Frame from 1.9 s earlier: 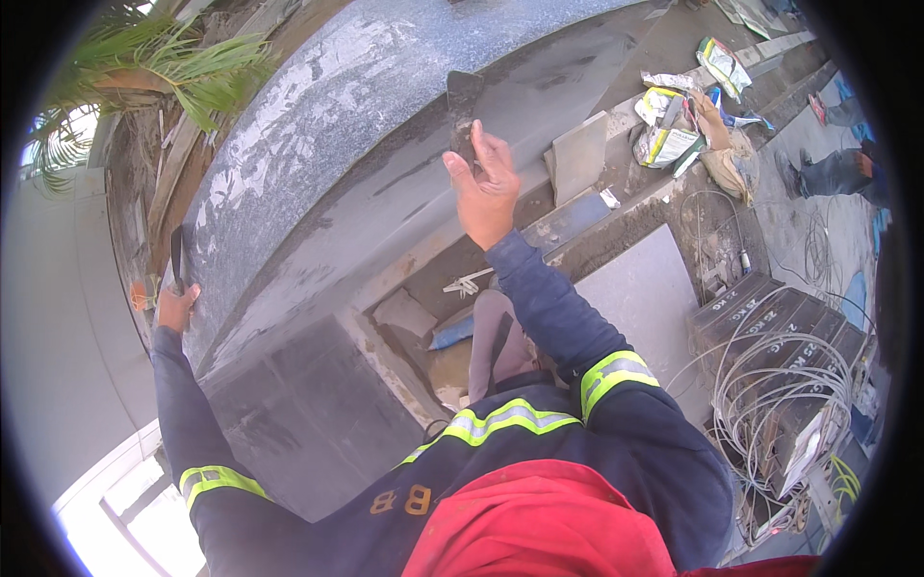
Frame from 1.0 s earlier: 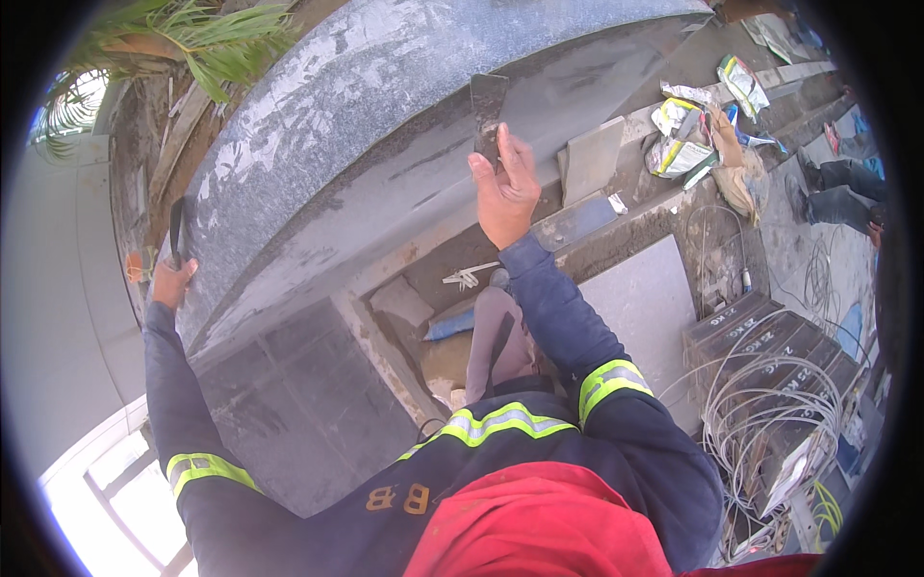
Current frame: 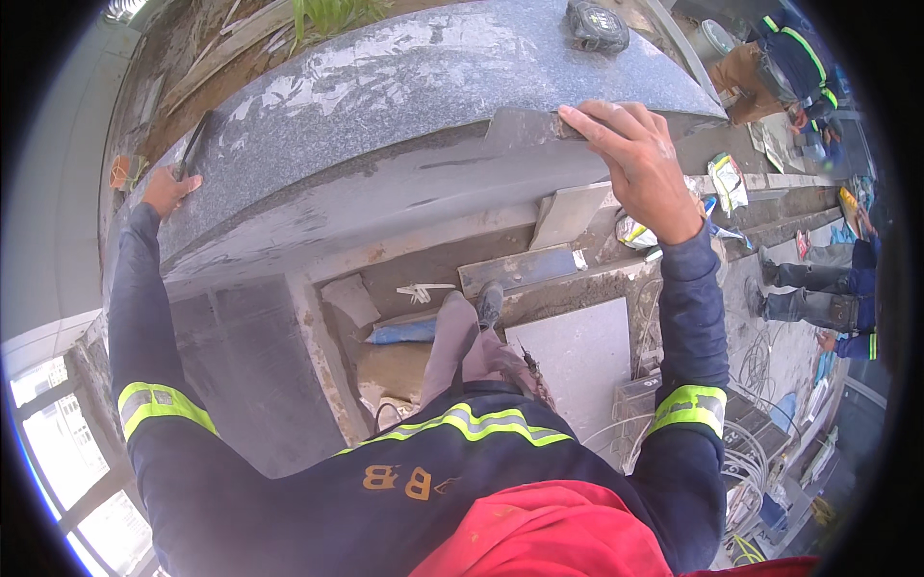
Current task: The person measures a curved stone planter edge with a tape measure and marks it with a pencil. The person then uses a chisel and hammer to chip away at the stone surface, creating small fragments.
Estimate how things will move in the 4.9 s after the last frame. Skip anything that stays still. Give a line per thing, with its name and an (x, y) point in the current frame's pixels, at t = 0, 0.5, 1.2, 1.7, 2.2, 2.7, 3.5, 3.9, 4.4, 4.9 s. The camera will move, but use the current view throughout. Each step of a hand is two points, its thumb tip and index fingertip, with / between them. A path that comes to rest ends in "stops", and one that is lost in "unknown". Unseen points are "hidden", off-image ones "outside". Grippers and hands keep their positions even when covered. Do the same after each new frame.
narrow metal putty knife: (537, 127) (509, 95) (640, 83) (576, 174) (502, 172) (472, 177) (497, 257) (560, 234) (580, 266) (640, 368)
wide metal scraper: (192, 150) (193, 147) (193, 148) (189, 149) (185, 148) (186, 145) (198, 147) (424, 252) (544, 289) (616, 308)
left hand: (201, 180)/(181, 187) (204, 176)/(184, 184) (201, 180)/(182, 186) (196, 180)/(178, 187) (193, 179)/(176, 187) (196, 177)/(178, 186) (209, 176)/(189, 181) (409, 302)/(385, 270) (530, 328)/(518, 294) (603, 328)/(595, 307)
right hand: (607, 144)/(561, 113) (562, 77)/(513, 71) (693, 91)/(658, 67) (569, 189)/(589, 167) (508, 207)/(523, 177) (479, 211)/(493, 179) (505, 288)/(508, 260) (581, 271)/(570, 241) (576, 310)/(583, 268) (637, 397)/(650, 372)

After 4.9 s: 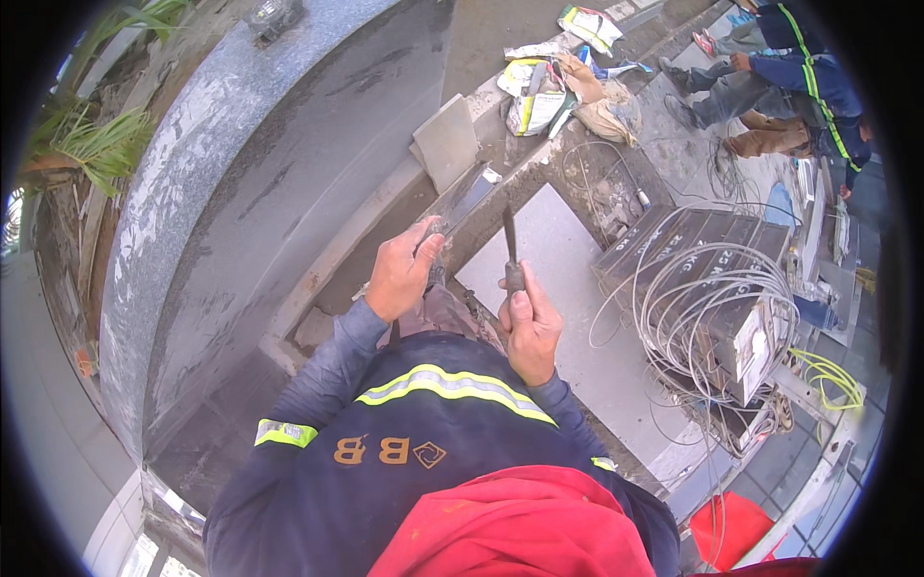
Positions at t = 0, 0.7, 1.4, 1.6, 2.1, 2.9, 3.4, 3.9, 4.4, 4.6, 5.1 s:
narrow metal putty knife: (513, 257) (621, 218) outside outside hidden hidden hidden hidden hidden hidden hidden
wide metal scraper: (450, 216) (608, 177) outside outside outside hidden outside outside outside hidden hidden
left hand: (441, 245)/(436, 227) (590, 192)/(579, 174) (535, 1)/(528, 2) outside outside unknown
right hand: (524, 287)/(530, 253) (628, 249)/(630, 227) outside outside/(644, 4) unknown

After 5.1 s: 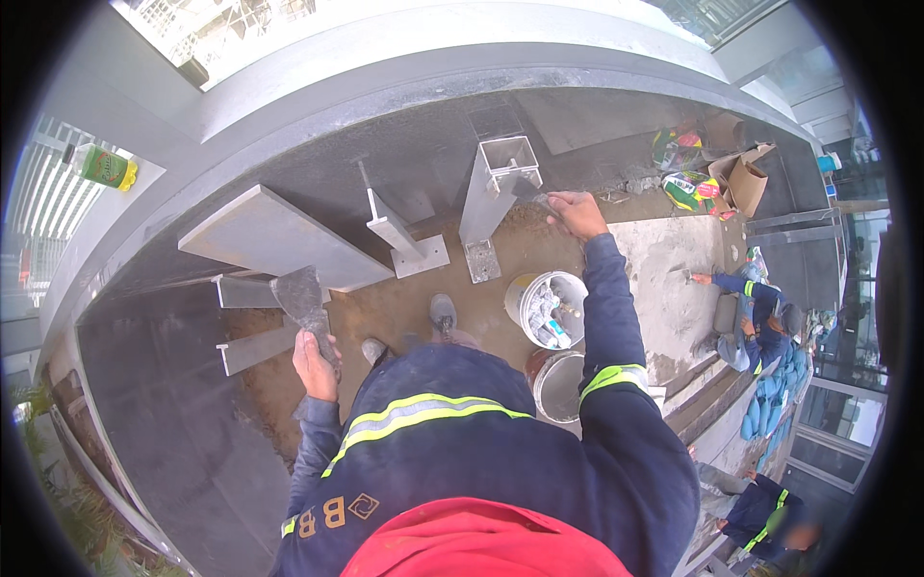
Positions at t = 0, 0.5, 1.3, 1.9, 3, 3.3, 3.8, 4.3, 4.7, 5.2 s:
narrow metal putty knife: (531, 195) (364, 222) (419, 223) (429, 207) (531, 210) (453, 230) (471, 221) (474, 158) (324, 162) (375, 196)
wide metal scraper: (303, 303) (325, 198) (400, 218) (381, 203) (436, 221) (413, 233) (405, 228) (349, 155) (310, 175) (288, 194)
left hand: (312, 333)/(322, 333) (312, 245)/(331, 212) (365, 277)/(372, 245) (365, 249)/(378, 219) (399, 252)/(422, 243) (385, 266)/(412, 254) (384, 264)/(410, 241) (328, 197)/(357, 182) (305, 213)/(338, 212) (297, 235)/(300, 228)
right hand: (551, 199)/(549, 194) (390, 281)/(389, 220) (419, 264)/(431, 212) (437, 257)/(459, 210) (530, 242)/(483, 254) (481, 270)/(442, 293) (500, 242)/(452, 266) (498, 206)/(496, 182) (357, 219)/(343, 183) (412, 223)/(399, 193)

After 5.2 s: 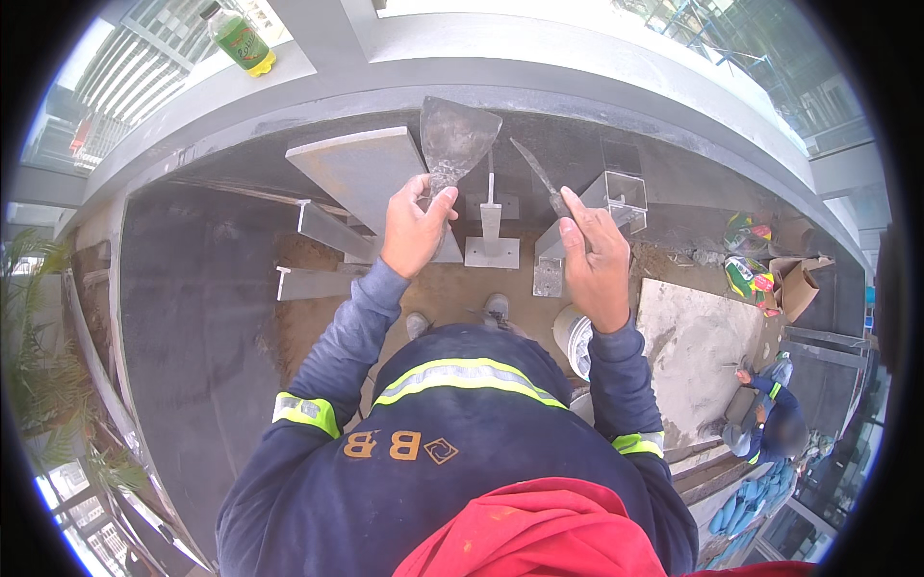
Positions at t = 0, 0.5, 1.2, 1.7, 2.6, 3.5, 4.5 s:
narrow metal putty knife: (547, 185) (465, 164) (522, 177) (527, 196) (653, 222) (643, 209) (545, 229)
wide metal scraper: (452, 147) (463, 138) (477, 172) (476, 167) (489, 239) (489, 258) (492, 212)
left hand: (450, 188)/(448, 183) (466, 195)/(451, 179) (479, 210)/(466, 198) (484, 214)/(470, 205) (489, 274)/(474, 269) (494, 289)/(471, 278) (493, 247)/(492, 237)
right hand: (571, 221)/(569, 191) (489, 214)/(490, 171) (532, 228)/(539, 190) (518, 239)/(521, 198) (660, 229)/(647, 230) (649, 227)/(639, 233) (560, 249)/(551, 221)

